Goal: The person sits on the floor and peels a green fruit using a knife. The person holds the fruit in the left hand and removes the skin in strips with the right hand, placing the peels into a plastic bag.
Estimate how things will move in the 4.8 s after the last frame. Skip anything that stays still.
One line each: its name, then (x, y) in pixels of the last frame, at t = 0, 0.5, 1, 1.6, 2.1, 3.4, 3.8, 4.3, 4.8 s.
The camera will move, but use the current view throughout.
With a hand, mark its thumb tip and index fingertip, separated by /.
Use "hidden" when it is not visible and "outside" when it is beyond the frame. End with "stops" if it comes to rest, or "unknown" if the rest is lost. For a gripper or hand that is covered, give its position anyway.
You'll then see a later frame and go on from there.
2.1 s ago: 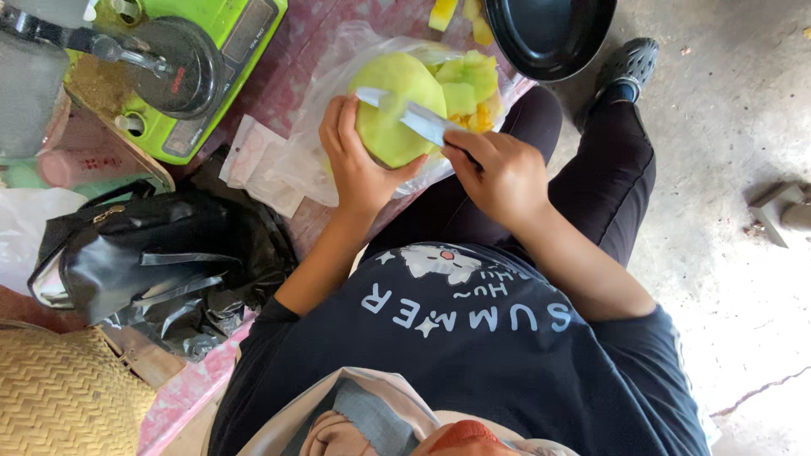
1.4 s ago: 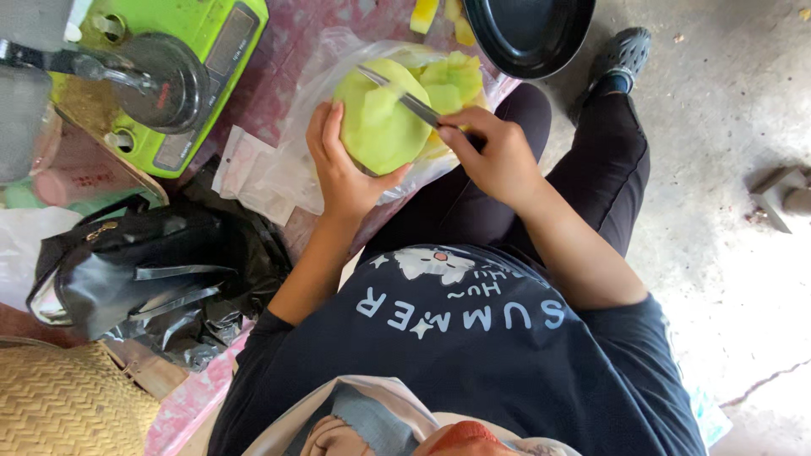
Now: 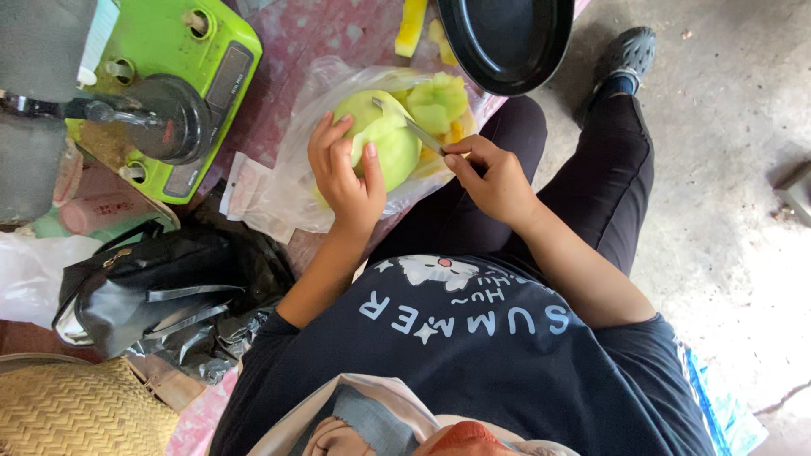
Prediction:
round green fruit: (378, 139) (379, 137) (375, 130) (376, 125) (371, 131) (389, 143) (389, 138) (389, 135) (393, 133)
knife with dark blue handle: (423, 136) (408, 111) (417, 110) (420, 95) (416, 116) (431, 122) (417, 131) (401, 180) (405, 165)
green peel strip: (380, 125) (379, 117) (369, 107) (317, 148) hidden hidden hidden hidden hidden
left hand: (368, 142)/(356, 140) (369, 139)/(358, 138) (360, 128)/(349, 130) (325, 152)/(304, 150) (368, 162)/(321, 114) (426, 189)/(358, 125) (424, 175)/(347, 122) (428, 176)/(342, 119) (431, 176)/(348, 121)
right hand: (448, 160)/(447, 150) (432, 135)/(432, 130) (425, 116)/(428, 108) (441, 122)/(443, 106) (441, 145)/(438, 128) (434, 132)/(442, 107) (445, 158)/(447, 149) (424, 204)/(423, 184) (430, 190)/(428, 173)

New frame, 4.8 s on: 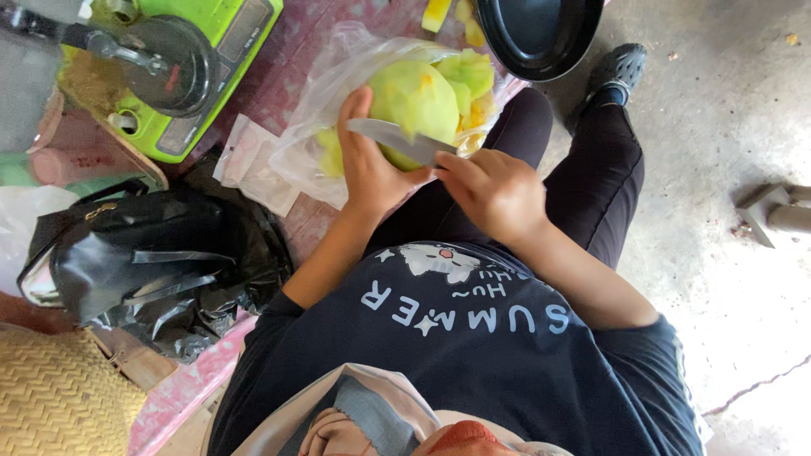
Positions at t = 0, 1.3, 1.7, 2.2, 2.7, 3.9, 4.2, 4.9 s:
round green fruit: (412, 111) (413, 117) (412, 116) (406, 124) (415, 124) (420, 129) (420, 132) (397, 125)
knife with dark blue handle: (419, 147) (440, 122) (430, 103) (410, 134) (437, 145) (460, 133) (456, 114) (439, 91)
green peel strip with yellow spot: hidden hidden hidden (415, 131) (424, 132) (435, 138) (434, 126) (341, 119)
left hand: (441, 161)/(364, 93) (433, 158)/(377, 101) (431, 153)/(378, 103) (403, 141)/(367, 107) (424, 146)/(382, 113) (427, 152)/(390, 123) (426, 151)/(390, 121) (342, 132)/(335, 135)
right hand: (442, 176)/(443, 158) (461, 149)/(464, 136) (449, 128)/(451, 114) (434, 164)/(435, 146) (462, 179)/(467, 164) (488, 157)/(483, 156) (461, 113)/(458, 115) (415, 147)/(446, 89)

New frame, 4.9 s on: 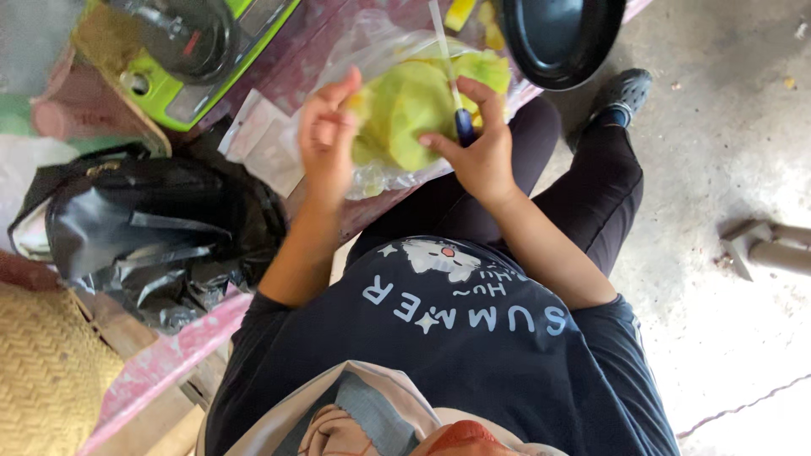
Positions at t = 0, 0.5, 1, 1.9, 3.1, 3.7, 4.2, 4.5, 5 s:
round green fruit: (408, 114) (407, 119) (416, 118) (420, 112) (421, 122) (418, 129) (413, 119) stops
knife with dark blue handle: (454, 86) (457, 88) (459, 86) (406, 141) (432, 130) (445, 99) (406, 128) (425, 110) (472, 95)
green peel strip: hidden hidden hidden hidden hidden hidden (377, 122) (355, 136) hidden
left hand: (353, 114)/(345, 116) (347, 133)/(331, 137) (431, 154)/(378, 89) (433, 167)/(377, 81) (432, 164)/(381, 95) (431, 164)/(377, 94) (380, 138)/(368, 132) (350, 145)/(344, 134) (353, 149)/(331, 113)
right hand: (422, 139)/(460, 84) (425, 133)/(462, 81) (462, 130)/(477, 101) (433, 176)/(433, 152) (451, 158)/(453, 144) (464, 128)/(468, 114) (424, 157)/(433, 136) (440, 146)/(455, 125) (475, 139)/(494, 118)

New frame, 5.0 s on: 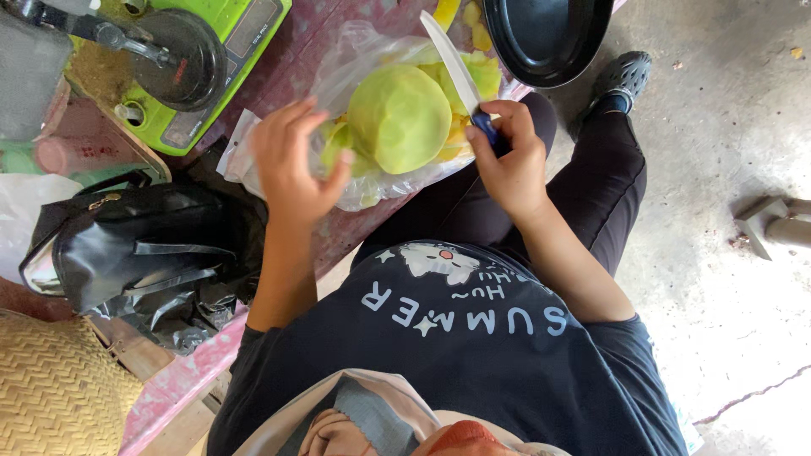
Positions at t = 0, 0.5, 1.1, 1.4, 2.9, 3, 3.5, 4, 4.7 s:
round green fruit: (399, 118) (405, 110) (406, 109) (408, 111) (408, 128) (408, 127) (407, 131) (411, 132) (399, 127)
knife with dark blue handle: (464, 86) (410, 159) (393, 131) (426, 136) (420, 98) (429, 103) (421, 92) (442, 95) (412, 105)
green peel strip: hidden hidden hidden hidden hidden hidden hidden (426, 84) (333, 129)
left hand: (349, 150)/(324, 116) (427, 159)/(368, 76) (422, 158)/(367, 78) (421, 156)/(372, 82) (418, 170)/(377, 97) (417, 173)/(378, 100) (415, 174)/(379, 105) (416, 185)/(379, 111) (344, 150)/(342, 126)
right hand: (470, 130)/(487, 107) (432, 184)/(435, 166) (417, 160)/(420, 139) (448, 165)/(455, 151) (443, 120)/(445, 111) (456, 129)/(457, 119) (449, 116)/(450, 112) (465, 129)/(470, 109) (431, 142)/(439, 112)

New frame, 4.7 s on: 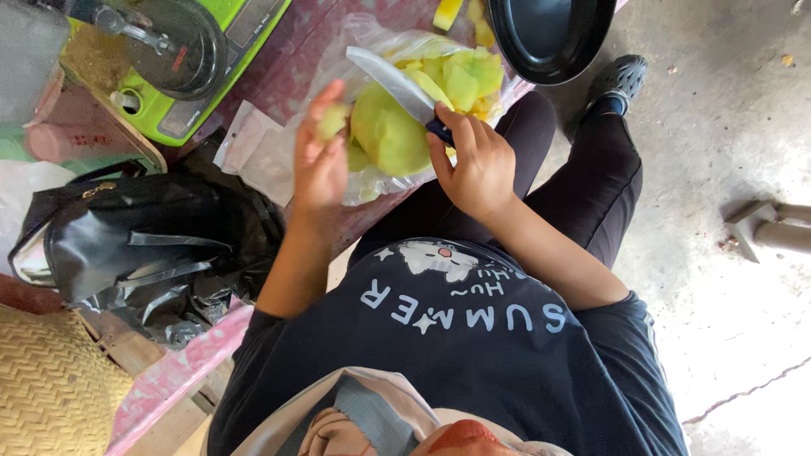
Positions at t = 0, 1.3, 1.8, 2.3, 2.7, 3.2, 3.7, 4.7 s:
round green fruit: (399, 122) (403, 112) (393, 102) (399, 103) (401, 107) (397, 109) (400, 111) (400, 118)
knife with dark blue handle: (413, 99) (444, 77) (398, 140) (384, 120) (421, 132) (425, 120) (417, 108) (413, 87)
left hand: (343, 143)/(342, 119) (412, 167)/(368, 75) (413, 146)/(354, 62) (415, 148)/(361, 65) (417, 148)/(366, 69) (418, 150)/(364, 80) (416, 152)/(368, 85) (418, 162)/(371, 95)
right hand: (431, 137)/(440, 107) (445, 108)/(442, 104) (424, 170)/(424, 153) (409, 154)/(410, 135) (442, 160)/(444, 146) (446, 151)/(448, 137) (440, 136)/(441, 123) (439, 114)/(436, 105)

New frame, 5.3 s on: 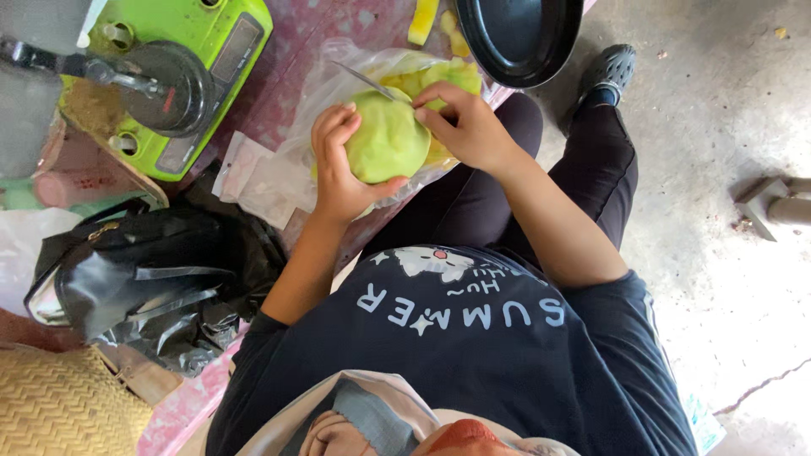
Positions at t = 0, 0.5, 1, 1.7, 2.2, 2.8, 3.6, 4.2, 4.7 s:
round green fruit: (387, 137) (388, 143) (389, 139) (374, 136) (369, 131) (363, 125) (384, 125) (391, 118) (391, 141)
knife with dark blue handle: (394, 98) (414, 110) (425, 110) (376, 74) (381, 97) (463, 92) (446, 89) (463, 77) (438, 94)
green peel strip: hidden hidden hidden (368, 110) (305, 155) hidden hidden hidden hidden
left hand: (409, 177)/(356, 121) (409, 180)/(359, 125) (409, 180)/(365, 125) (391, 164)/(337, 115) (300, 158)/(300, 155) (367, 170)/(305, 117) (399, 171)/(340, 103) (417, 162)/(342, 97) (416, 184)/(344, 114)
right hand: (421, 117)/(419, 112) (433, 124)/(435, 112) (445, 129)/(439, 100) (415, 117)/(403, 89) (401, 127)/(406, 79) (452, 110)/(462, 78) (426, 125)/(434, 129) (442, 120)/(444, 114) (444, 109)/(444, 151)

